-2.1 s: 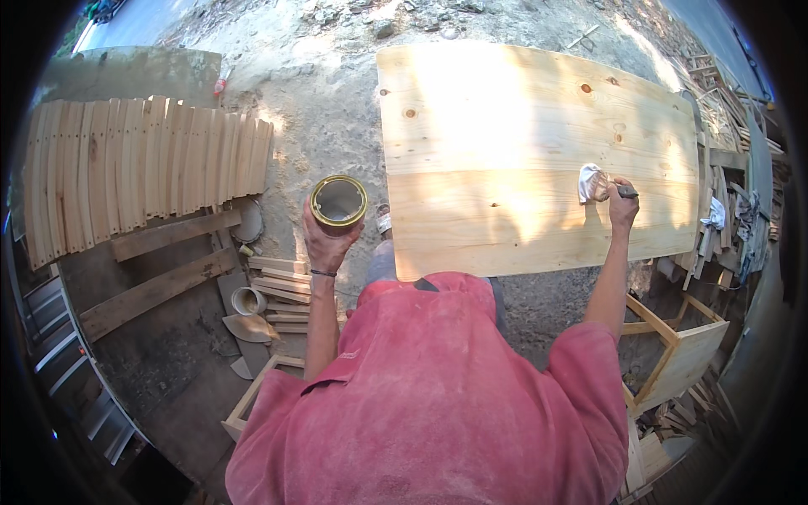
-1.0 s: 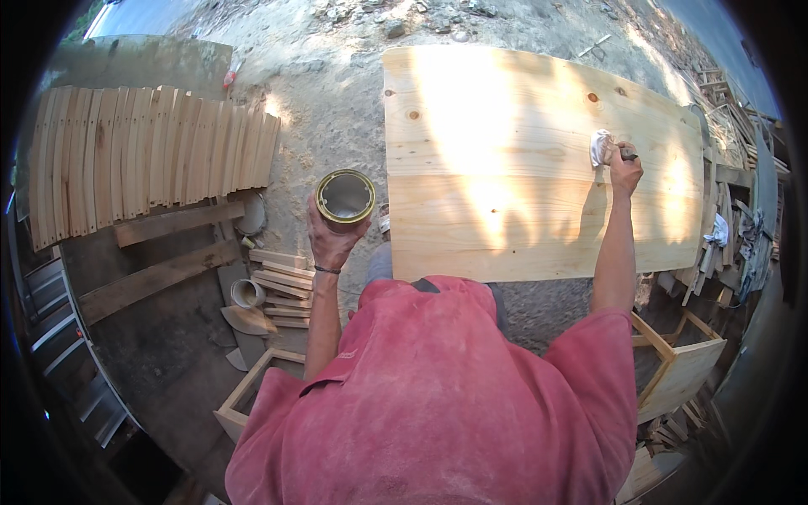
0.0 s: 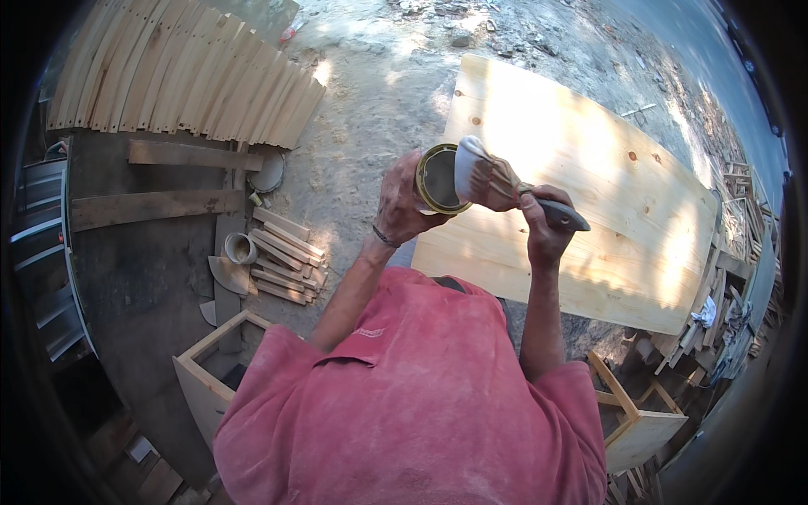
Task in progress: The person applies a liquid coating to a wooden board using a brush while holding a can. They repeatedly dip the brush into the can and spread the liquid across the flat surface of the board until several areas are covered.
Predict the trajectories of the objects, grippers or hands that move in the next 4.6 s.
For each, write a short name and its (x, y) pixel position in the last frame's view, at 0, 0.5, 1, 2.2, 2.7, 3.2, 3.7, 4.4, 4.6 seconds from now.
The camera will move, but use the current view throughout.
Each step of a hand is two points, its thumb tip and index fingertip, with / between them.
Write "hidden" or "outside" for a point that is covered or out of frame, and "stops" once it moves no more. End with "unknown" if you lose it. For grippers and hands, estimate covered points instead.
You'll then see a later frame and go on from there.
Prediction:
open metal can with gold rim: (438, 179) (476, 196) (491, 200) (499, 202) (460, 183) (369, 180) (372, 181) stops
paintbrush wrapped with white cloth: (508, 188) (515, 200) (515, 213) (552, 219) (565, 200) (535, 186) (527, 147) (642, 188) (588, 153)
left hand: (451, 209)/(420, 153) (474, 225)/(471, 172) (487, 229)/(486, 176) (500, 235)/(497, 175) (470, 217)/(438, 161) (398, 202)/(344, 167) (398, 209)/(343, 171) stops
right hand: (525, 198)/(534, 192) (501, 195)/(507, 194) (503, 205)/(510, 203) (575, 218)/(575, 219) (590, 211)/(589, 209) (552, 189)/(552, 186) (543, 150)/(544, 148) (646, 181)/(648, 182) (575, 153)/(577, 149)

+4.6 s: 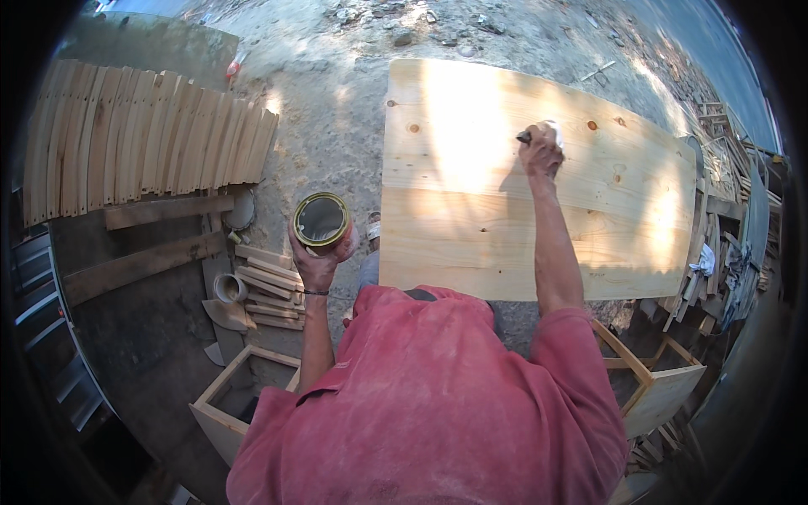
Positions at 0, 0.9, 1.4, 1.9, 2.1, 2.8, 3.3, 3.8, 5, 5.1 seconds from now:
open metal can with gold rim: (322, 222) (333, 219) (343, 217) (339, 219) (351, 215) (347, 217) (366, 200) (358, 213) (369, 206) (369, 206)
paintbrush wrapped with white cloth: (540, 134) (606, 173) (468, 224) (587, 162) (540, 159) (571, 140) (480, 197) (557, 146) stops
left hand: (350, 243)/(293, 217) (361, 242)/(304, 211) (370, 241)/(316, 205) (365, 247)/(311, 209) (375, 241)/(324, 204) (370, 243)/(318, 204) (388, 227)/(337, 185) (382, 242)/(332, 199) (390, 240)/(341, 192) (390, 239)/(341, 192)
right hand: (527, 136)/(528, 132) (605, 170)/(609, 167) (477, 227)/(477, 221) (581, 170)/(581, 164) (527, 170)/(526, 164) (579, 135)/(582, 133) (482, 208)/(480, 203) (566, 142)/(566, 141) stops

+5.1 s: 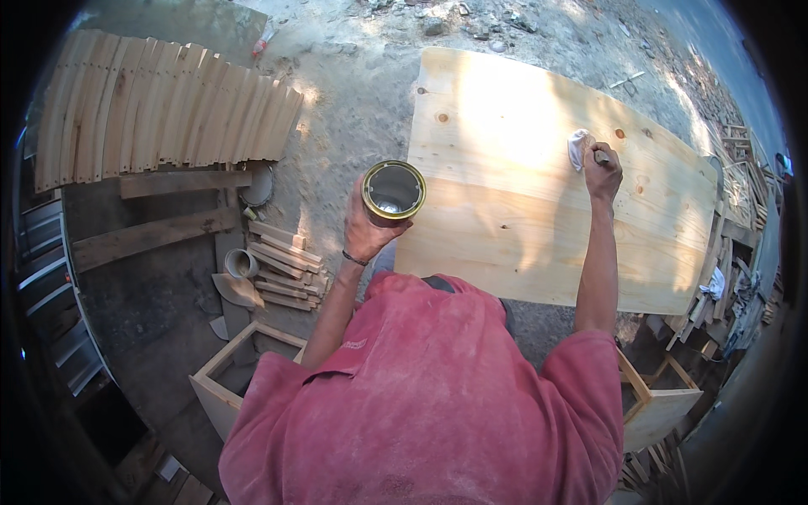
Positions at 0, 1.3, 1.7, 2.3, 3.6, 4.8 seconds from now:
open metal can with gold rim: (393, 192) (364, 193) (407, 189) (401, 187) (534, 395) (554, 477)
paintbrush wrapped with white cloth: (588, 151) (559, 157) (496, 220) (515, 250) (408, 416) (512, 484)
left hand: (410, 228)/(365, 176) (391, 218)/(340, 178) (425, 212)/(362, 174) (413, 220)/(373, 162) (522, 400)/(553, 383) (547, 479)/(566, 473)
right hand: (589, 150)/(592, 149) (546, 170)/(549, 161) (502, 221)/(506, 221) (528, 265)/(534, 265) (413, 413)/(408, 411) (504, 489)/(510, 482)

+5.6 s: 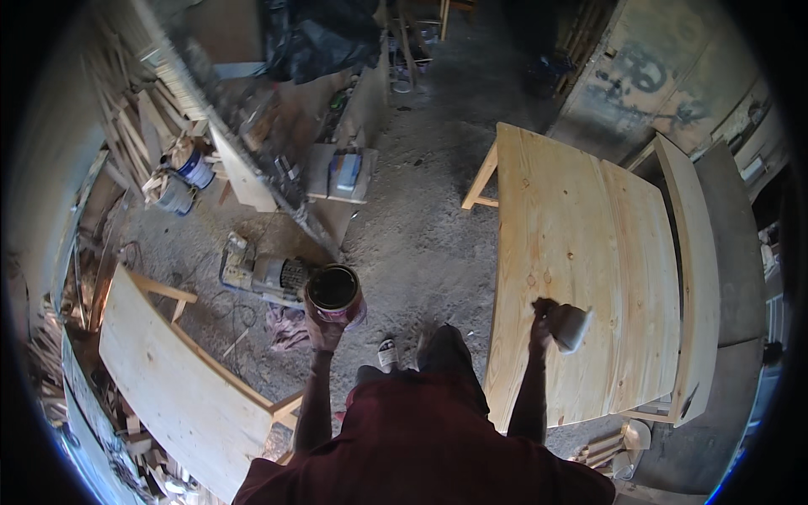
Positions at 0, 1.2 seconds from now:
open metal can with gold rim: (335, 294) (439, 85)
paintbrush wrapped with white cloth: (563, 322) (532, 178)
left hand: (353, 312)/(310, 284) (446, 96)/(431, 77)
right hand: (539, 305)/(539, 302) (521, 177)/(519, 185)

